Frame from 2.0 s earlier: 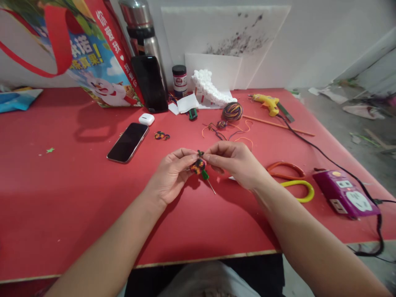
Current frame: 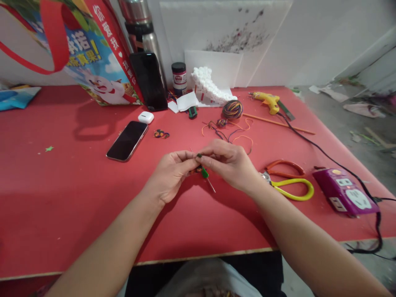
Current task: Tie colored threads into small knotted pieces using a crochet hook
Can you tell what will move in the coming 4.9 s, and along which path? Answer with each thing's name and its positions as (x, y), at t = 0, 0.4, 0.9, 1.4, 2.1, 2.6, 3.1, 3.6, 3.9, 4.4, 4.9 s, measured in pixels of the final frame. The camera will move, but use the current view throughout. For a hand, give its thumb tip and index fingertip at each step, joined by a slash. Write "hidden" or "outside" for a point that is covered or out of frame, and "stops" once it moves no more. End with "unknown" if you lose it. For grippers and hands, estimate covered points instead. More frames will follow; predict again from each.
multicolored knotted thread piece: (199, 164) (204, 164) (191, 162) (188, 159) (196, 161) (202, 168) (204, 169) (208, 164) (210, 166) (194, 157) (196, 159)
left hand: (209, 160)/(201, 161) (213, 165)/(204, 165) (204, 153)/(198, 157) (196, 154)/(191, 157) (202, 164)/(199, 166) (208, 162)/(202, 162) (211, 161)/(205, 163) (212, 162)/(206, 162) (212, 164)/(207, 164) (199, 149)/(193, 151) (199, 152)/(195, 154)
right hand: (196, 158)/(197, 161) (200, 149)/(206, 159) (199, 155)/(199, 150) (205, 158)/(198, 164) (203, 156)/(201, 162) (204, 154)/(204, 161) (210, 152)/(208, 159) (206, 150)/(208, 155) (203, 153)/(210, 156) (202, 157)/(196, 160) (203, 162)/(196, 164)

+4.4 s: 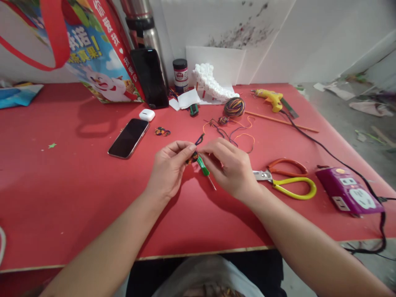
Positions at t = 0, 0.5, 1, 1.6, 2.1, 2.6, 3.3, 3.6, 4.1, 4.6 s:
multicolored knotted thread piece: (194, 154) (197, 157) (198, 157) (201, 161) (195, 157) (198, 155) (206, 159) (197, 155) (198, 159) (206, 167)
left hand: (200, 146)/(193, 148) (200, 149)/(196, 151) (202, 149)/(199, 151) (207, 155)/(203, 155) (204, 146)/(196, 150) (201, 149)/(197, 152) (210, 157)/(204, 161) (199, 147)/(195, 150) (203, 149)/(200, 153) (212, 162)/(206, 163)
right hand: (203, 154)/(197, 157) (204, 160)/(196, 161) (207, 152)/(204, 158) (205, 150)/(204, 155) (205, 152)/(199, 156) (207, 156)/(201, 160) (219, 140)/(213, 143) (210, 144)/(211, 149) (202, 152)/(206, 154) (205, 153)/(205, 155)

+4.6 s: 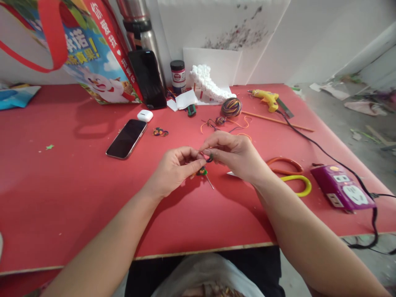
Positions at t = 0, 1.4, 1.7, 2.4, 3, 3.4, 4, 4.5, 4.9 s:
multicolored knotted thread piece: (203, 167) (197, 163) (200, 165) (197, 166) (201, 166) (205, 162) (198, 156) (203, 160) (203, 162)
left hand: (209, 161)/(204, 163) (205, 153)/(197, 159) (207, 156)/(199, 160) (205, 153)/(200, 160) (208, 157)/(199, 160) (210, 156)/(201, 157) (204, 148)/(196, 151) (205, 153)/(201, 156) (208, 153)/(206, 158)
right hand: (202, 152)/(202, 154) (204, 153)/(208, 149) (202, 155)/(206, 157) (202, 154)/(206, 154) (207, 148)/(211, 156) (221, 143)/(218, 146) (208, 147)/(206, 137) (207, 145)/(207, 151) (211, 145)/(213, 147)

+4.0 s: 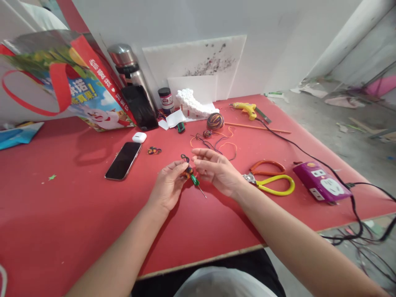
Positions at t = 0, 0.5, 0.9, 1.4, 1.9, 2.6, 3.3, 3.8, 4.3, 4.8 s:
multicolored knotted thread piece: (188, 170) (192, 173) (192, 176) (193, 178) (196, 180) (196, 183) (195, 177) stops
left hand: (192, 163)/(186, 165) (194, 167)/(191, 169) (196, 167)/(195, 171) (197, 169)/(195, 171) (199, 170)/(196, 173) (202, 174)/(199, 174) (197, 171)/(195, 172) (200, 171)/(195, 173) (196, 168)/(190, 168) (200, 171)/(194, 170)
right hand: (193, 162)/(194, 152) (192, 160)/(195, 164) (195, 160)/(199, 161) (191, 168)/(195, 168) (193, 167)/(197, 168) (192, 167)/(198, 171) (194, 165)/(198, 167) (195, 165)/(194, 165) (189, 172)/(199, 172) (199, 164)/(200, 164)

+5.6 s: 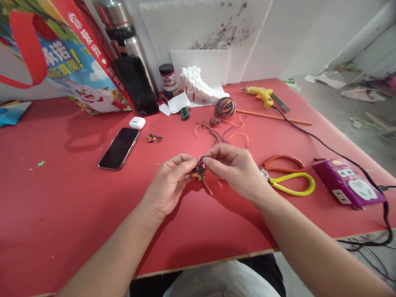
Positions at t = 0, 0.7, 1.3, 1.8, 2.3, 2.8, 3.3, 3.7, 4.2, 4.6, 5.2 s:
multicolored knotted thread piece: (199, 171) (192, 167) (195, 174) (194, 167) (199, 167) (193, 138) (203, 156) (196, 156) stops
left hand: (201, 159)/(195, 163) (198, 155)/(191, 159) (206, 161)/(201, 166) (199, 154)/(193, 158) (197, 156)/(190, 158) (202, 140)/(192, 140) (208, 151)/(201, 152) (196, 144)/(193, 153) stops
right hand: (200, 160)/(206, 164) (202, 163)/(207, 175) (198, 157)/(209, 167) (204, 152)/(213, 159) (203, 150)/(209, 154) (192, 120)/(200, 131) (196, 135)/(204, 143) (195, 135)/(201, 144) (203, 134)/(206, 141) (202, 134)/(205, 140) (200, 136)/(204, 142)

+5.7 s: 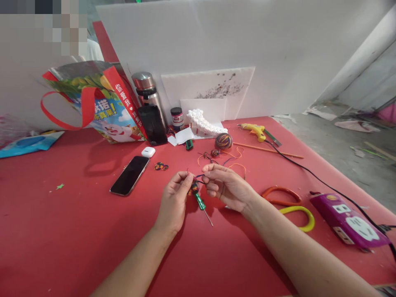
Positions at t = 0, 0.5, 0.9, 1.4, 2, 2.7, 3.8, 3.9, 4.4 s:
multicolored knotted thread piece: (196, 186) (196, 188) (196, 191) (194, 189) (199, 188) (201, 184) (189, 180) (190, 180) (193, 182)
green-handled crochet hook: (204, 209) (204, 209) (204, 209) (204, 209) (204, 209) (204, 209) (202, 205) (202, 201) (220, 176)
left hand: (196, 174)/(191, 178) (195, 176)/(195, 180) (198, 178)/(195, 185) (195, 176)/(192, 182) (185, 171)/(191, 177) (201, 185)/(197, 183) (191, 174)/(183, 174) (193, 174)/(184, 175) (196, 177)/(196, 173)
right hand: (203, 174)/(206, 172) (195, 182)/(200, 183) (197, 187)/(202, 186) (201, 184)/(200, 182) (201, 183)/(202, 181) (202, 181)/(204, 181) (199, 201)/(206, 199) (203, 204)/(202, 202) (213, 182)/(221, 181)

